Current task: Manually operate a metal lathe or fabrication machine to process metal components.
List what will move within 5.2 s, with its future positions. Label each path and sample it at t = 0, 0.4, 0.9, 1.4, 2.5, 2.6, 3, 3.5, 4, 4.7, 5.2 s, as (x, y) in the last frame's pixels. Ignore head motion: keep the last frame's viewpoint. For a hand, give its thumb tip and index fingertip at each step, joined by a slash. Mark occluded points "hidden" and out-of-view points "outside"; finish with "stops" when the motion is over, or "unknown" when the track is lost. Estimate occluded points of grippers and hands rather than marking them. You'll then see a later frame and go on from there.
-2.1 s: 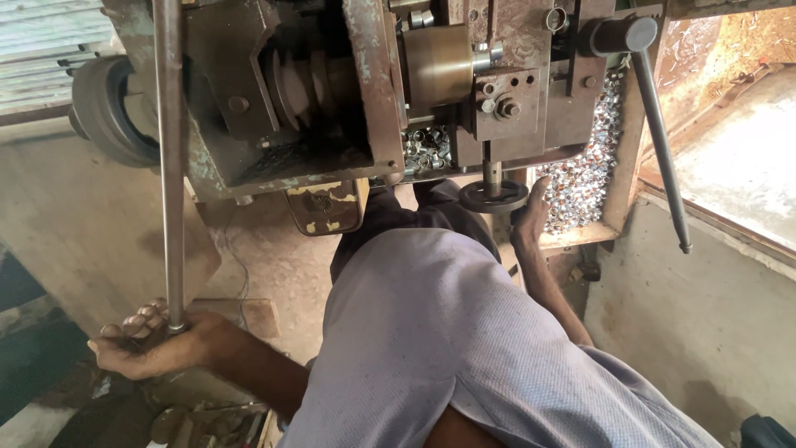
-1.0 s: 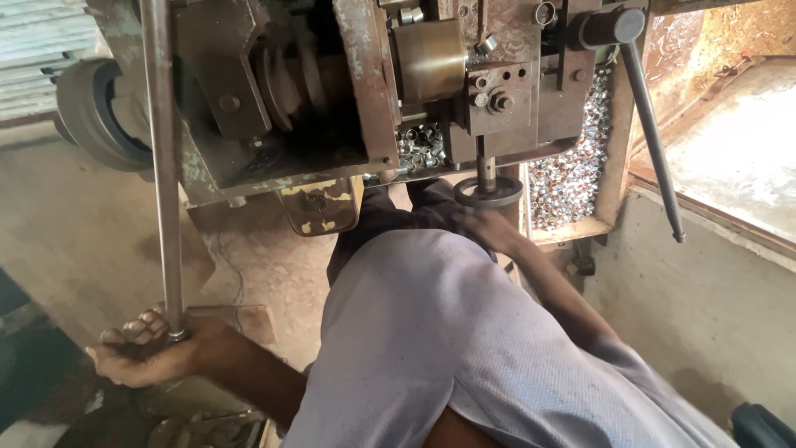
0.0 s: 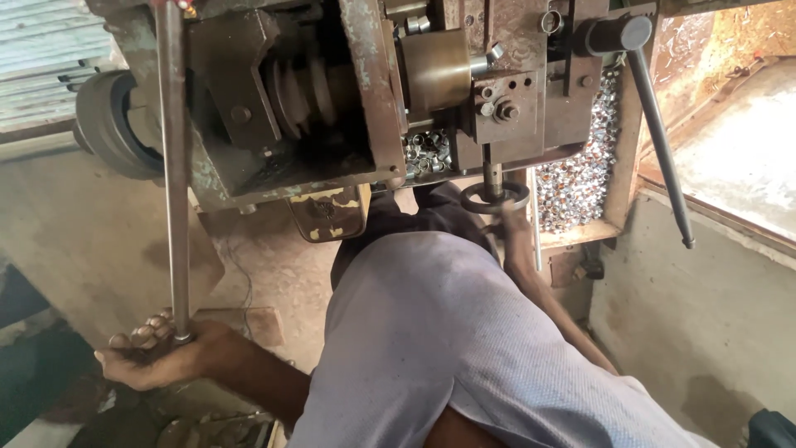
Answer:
left hand: (102, 365)/(122, 336) (108, 363)/(120, 330) (109, 360)/(129, 334) (108, 360)/(123, 332) (100, 367)/(122, 338) (99, 367)/(125, 339) (102, 361)/(126, 332) (110, 366)/(127, 334) (106, 369)/(126, 334) (134, 348)/(129, 338) (118, 365)/(119, 336)
right hand: (496, 207)/(486, 216) (555, 187)/(523, 209) (557, 176)/(524, 198) (499, 197)/(495, 202) (470, 212)/(470, 209) (490, 207)/(483, 216) (552, 176)/(519, 197) (554, 169)/(516, 190) (484, 192)/(482, 196) (470, 207)/(471, 204) (476, 210)/(476, 209)

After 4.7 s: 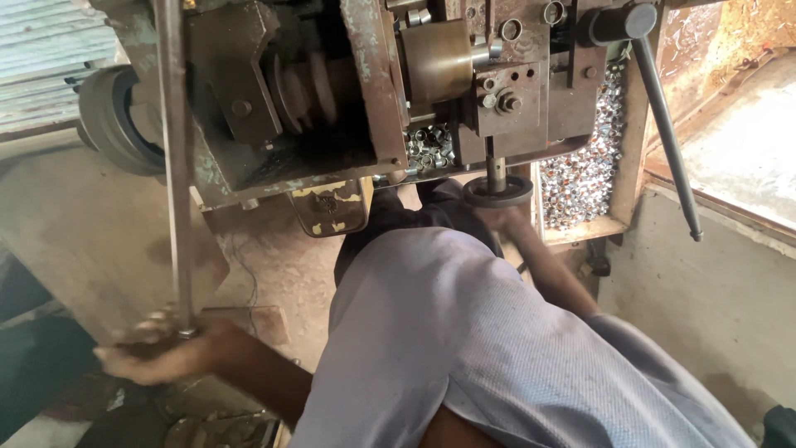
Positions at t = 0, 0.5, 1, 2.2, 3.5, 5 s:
left hand: (128, 348)/(123, 339) (111, 366)/(113, 336) (104, 361)/(125, 331) (114, 365)/(129, 334) (102, 357)/(121, 330) (170, 316)/(127, 347)
right hand: (467, 205)/(469, 203) (474, 208)/(474, 207) (554, 186)/(524, 214) (488, 225)/(479, 221) (553, 183)/(516, 189) (477, 201)/(472, 192)

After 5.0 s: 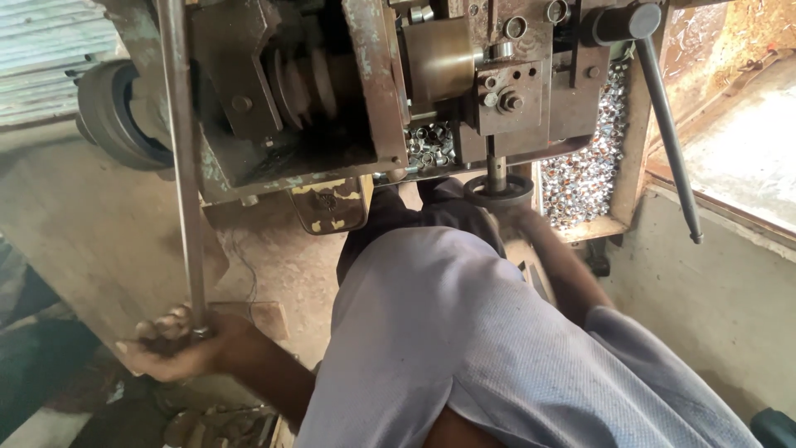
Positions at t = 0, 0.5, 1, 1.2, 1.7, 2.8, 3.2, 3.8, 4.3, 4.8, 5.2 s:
long steel lever: (185, 164) (176, 167) (167, 167) (165, 163) (163, 160) (174, 161) (167, 163) (172, 162) stops
left hand: (174, 315)/(132, 345) (120, 349)/(118, 333) (109, 351)/(119, 340) (94, 357)/(121, 331) (96, 354)/(118, 331) (169, 313)/(123, 351) (97, 362)/(111, 333) (101, 356)/(124, 328) (105, 355)/(128, 325) (106, 356)/(124, 322) (145, 333)/(127, 332)
right hand: (482, 198)/(477, 189) (504, 207)/(499, 196) (535, 184)/(507, 189) (553, 178)/(515, 183) (556, 173)/(517, 182) (492, 194)/(491, 190) (509, 195)/(504, 198) (556, 174)/(517, 187) (560, 170)/(518, 183) (488, 188)/(485, 192) (481, 193)/(476, 189)

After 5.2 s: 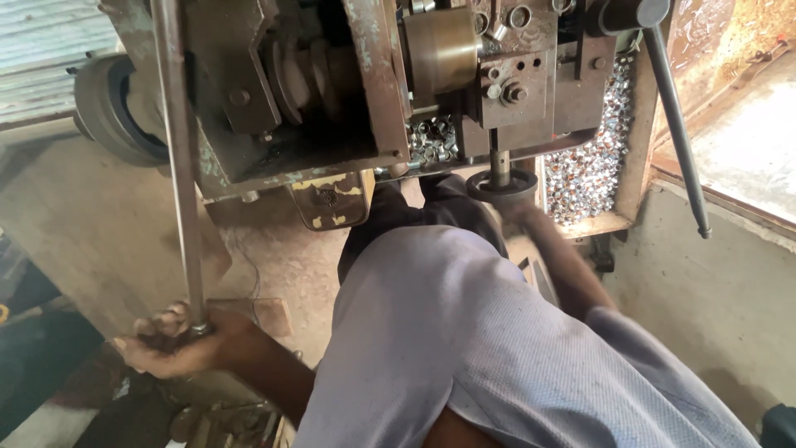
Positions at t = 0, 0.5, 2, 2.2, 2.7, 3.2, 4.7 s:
left hand: (153, 335)/(135, 334) (127, 343)/(124, 327) (131, 346)/(110, 338) (146, 325)/(113, 343) (185, 318)/(145, 349) (158, 324)/(116, 352) (144, 334)/(141, 331)
right hand: (485, 193)/(480, 189) (510, 199)/(502, 197) (470, 193)/(473, 198) (505, 188)/(501, 186) (496, 189)/(486, 186) (498, 190)/(497, 180) (478, 202)/(473, 199)

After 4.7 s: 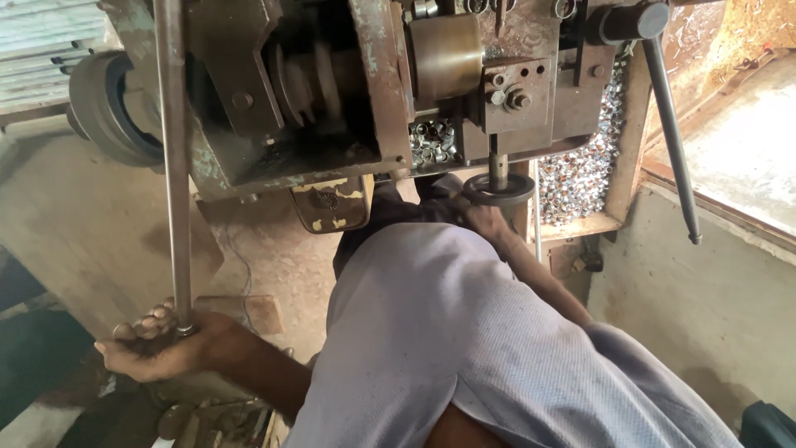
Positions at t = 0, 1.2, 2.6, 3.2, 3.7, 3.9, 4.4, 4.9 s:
left hand: (124, 332)/(121, 328) (147, 311)/(100, 346) (133, 315)/(103, 340) (147, 339)/(139, 326) (149, 330)/(124, 342) (119, 350)/(106, 336) (141, 323)/(99, 351) (139, 314)/(101, 345)
right hand: (471, 207)/(467, 203) (480, 203)/(479, 195) (470, 197)/(466, 201) (481, 194)/(474, 193) (470, 203)/(469, 194) (485, 214)/(483, 206) (508, 197)/(492, 210) (559, 181)/(518, 193)

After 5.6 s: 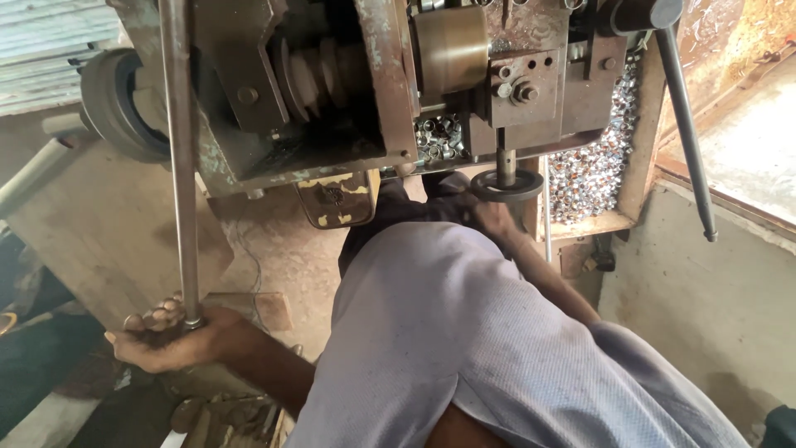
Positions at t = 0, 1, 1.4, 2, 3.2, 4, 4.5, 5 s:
long steel lever: (183, 157) (203, 156) (190, 161) (190, 156) (187, 149) (202, 162) (188, 164) (190, 163)
left hand: (156, 312)/(117, 336) (199, 304)/(162, 327) (135, 335)/(130, 329) (122, 346)/(133, 321) (121, 342)/(130, 317) (204, 308)/(162, 337) (162, 317)/(123, 345) (157, 318)/(130, 331)
right hand: (475, 189)/(478, 187) (480, 191)/(476, 184) (515, 211)/(506, 207) (569, 177)/(530, 181) (511, 185)/(505, 187) (486, 187)/(476, 182) (531, 197)/(520, 191) (556, 177)/(523, 185)

